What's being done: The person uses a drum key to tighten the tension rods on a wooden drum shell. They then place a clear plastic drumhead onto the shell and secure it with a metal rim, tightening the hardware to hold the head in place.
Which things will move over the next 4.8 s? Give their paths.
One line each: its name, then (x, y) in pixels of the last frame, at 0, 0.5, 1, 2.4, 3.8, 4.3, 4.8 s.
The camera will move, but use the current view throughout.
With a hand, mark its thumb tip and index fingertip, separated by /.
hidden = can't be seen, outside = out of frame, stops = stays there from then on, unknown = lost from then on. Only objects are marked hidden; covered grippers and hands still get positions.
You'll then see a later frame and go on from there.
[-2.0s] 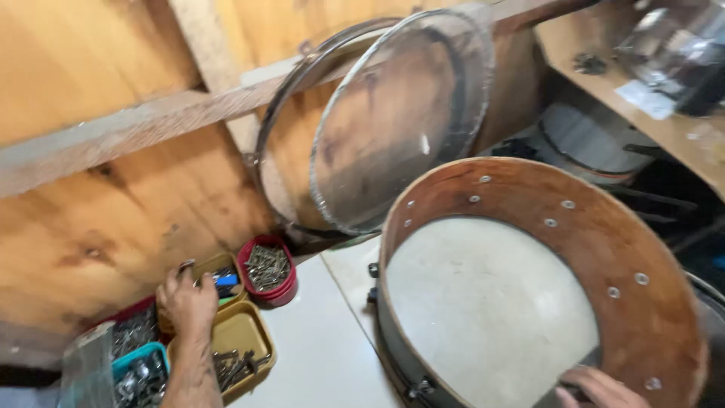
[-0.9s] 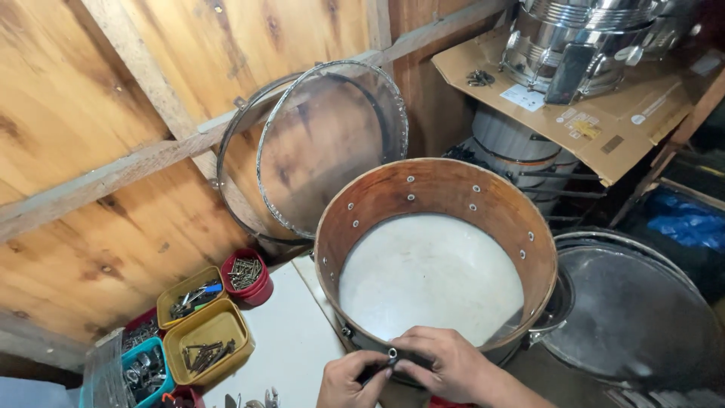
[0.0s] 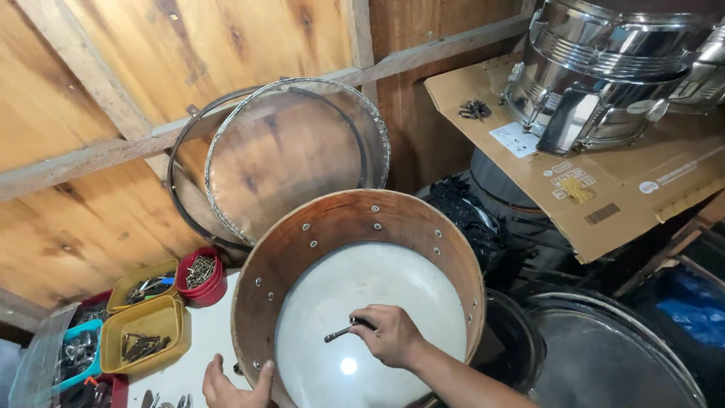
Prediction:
wooden drum shell: (358, 308) (358, 308) (369, 307) (385, 298) (378, 294) stops
L-shaped metal socket wrench (drum key): (344, 331) (344, 346) (335, 339) (273, 367) (283, 365) stops
left hand: (268, 360)/(216, 355) (266, 370)/(227, 368) (264, 378)/(236, 364) (268, 383)/(236, 374) stops
right hand: (351, 328)/(351, 319) (345, 345)/(347, 341) (338, 329)/(337, 321) (270, 373)/(270, 369) (276, 366)/(274, 356) (285, 368)/(266, 355) (278, 367)/(265, 359)

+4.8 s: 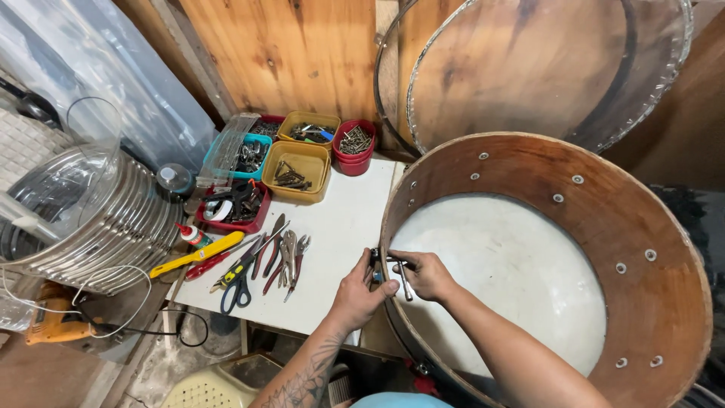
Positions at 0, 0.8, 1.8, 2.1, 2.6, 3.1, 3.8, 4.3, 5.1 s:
L-shaped metal socket wrench (drum key): (401, 273) (395, 266) (408, 251) (414, 246) (403, 264) (414, 253) (405, 259) (405, 265) (405, 258)
right hand: (396, 268)/(388, 254) (399, 265)/(386, 252) (395, 257)/(394, 260) (415, 254)/(411, 259) (407, 269)/(402, 261) (410, 258)/(407, 252) (411, 264)/(404, 260) (408, 275)/(402, 277) (406, 261)/(399, 255)

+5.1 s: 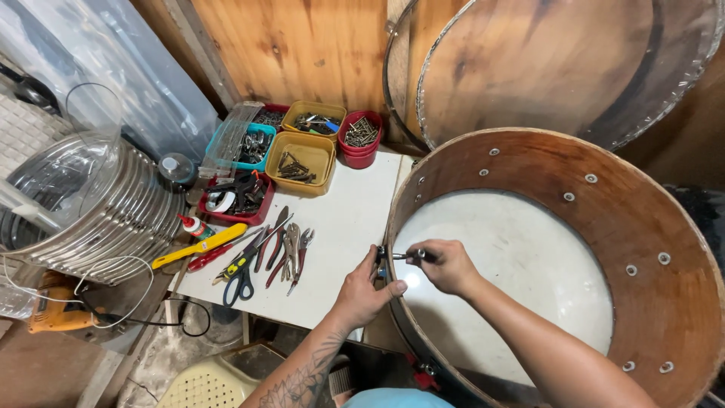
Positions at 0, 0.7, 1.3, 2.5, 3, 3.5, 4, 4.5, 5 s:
L-shaped metal socket wrench (drum key): (412, 256) (405, 240) (413, 246) (413, 260) (411, 254) (404, 235) (405, 238) (403, 242) (405, 263)
right hand: (413, 259)/(406, 253) (399, 232)/(404, 235) (412, 257)/(417, 231) (418, 268)/(408, 266) (416, 256)/(408, 248) (400, 225)/(411, 214) (409, 253)/(401, 230) (403, 255)/(399, 233) (400, 258)/(405, 280)

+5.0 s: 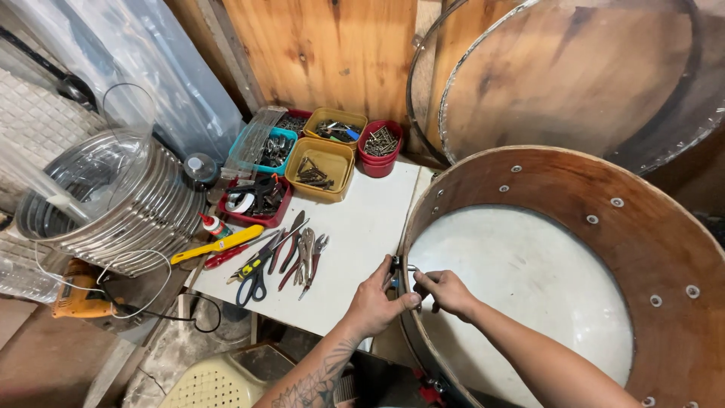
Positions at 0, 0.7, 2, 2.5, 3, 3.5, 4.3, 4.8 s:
wooden drum shell: (570, 292) (574, 296) (569, 307) (560, 308) stops
L-shaped metal socket wrench (drum key): (418, 277) (423, 283) (491, 264) (447, 209) (445, 207) (446, 202) (446, 200) (445, 207)
left hand: (417, 297)/(386, 256) (418, 296)/(387, 255) (415, 280)/(386, 247) (428, 200)/(421, 181) (428, 207)/(428, 179) stops
right hand: (414, 272)/(417, 294) (417, 275)/(425, 291) (481, 262)/(478, 263) (441, 210)/(445, 204) (444, 210)/(445, 202) stops

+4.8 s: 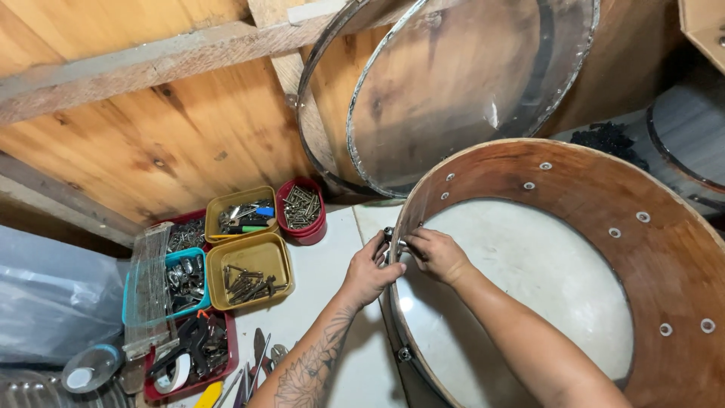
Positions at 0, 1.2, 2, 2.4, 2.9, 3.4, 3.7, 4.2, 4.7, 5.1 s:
wooden drum shell: (564, 287) (568, 291) (574, 300) (579, 294) (558, 297) (563, 291) (567, 292) (566, 289) stops
L-shaped metal socket wrench (drum key): (411, 247) (455, 227) (625, 267) (642, 333) (619, 331) (438, 332) (421, 352) (416, 341) stops
left hand: (404, 269)/(380, 233) (406, 265)/(380, 232) (437, 385)/(403, 361) outside (429, 378)/(419, 359) (376, 360)/(361, 338) outside/(387, 377) outside/(389, 377) outside/(385, 374) outside/(385, 373)
right hand: (408, 249)/(404, 240) (448, 230)/(446, 221) (620, 269)/(611, 260) (634, 340)/(625, 334) (613, 336)/(598, 325) (438, 342)/(429, 331) (419, 360)/(410, 353) (419, 355)/(412, 353) (420, 357)/(407, 353) (419, 361)/(404, 351)

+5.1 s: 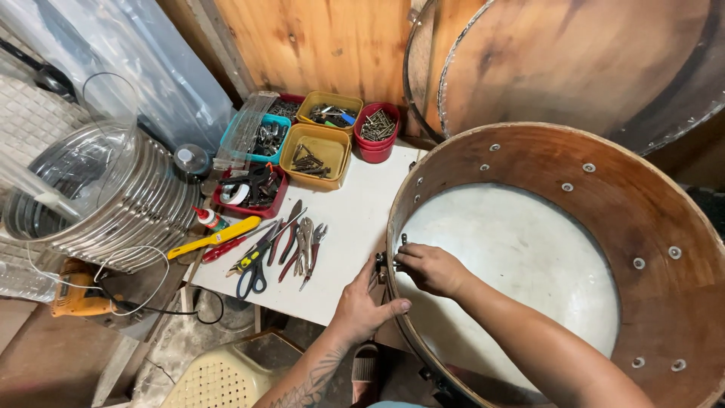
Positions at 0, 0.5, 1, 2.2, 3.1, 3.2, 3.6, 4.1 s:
wooden drum shell: (558, 275) (560, 277) (560, 282) (554, 256) (554, 268) stops
L-shaped metal socket wrench (drum key): (402, 250) (404, 264) (443, 254) (409, 257) (396, 268) (396, 268) (399, 266) (401, 274)
left hand: (409, 303)/(369, 255) (406, 303)/(370, 256) (424, 328)/(405, 299) (386, 242)/(369, 233) (408, 300)/(365, 258) stops
right hand: (400, 268)/(393, 255) (395, 270)/(392, 261) (442, 260)/(438, 257) (407, 259)/(401, 251) (404, 274)/(391, 260) (400, 273)/(389, 259) (393, 271)/(388, 261) (393, 269)/(389, 265)

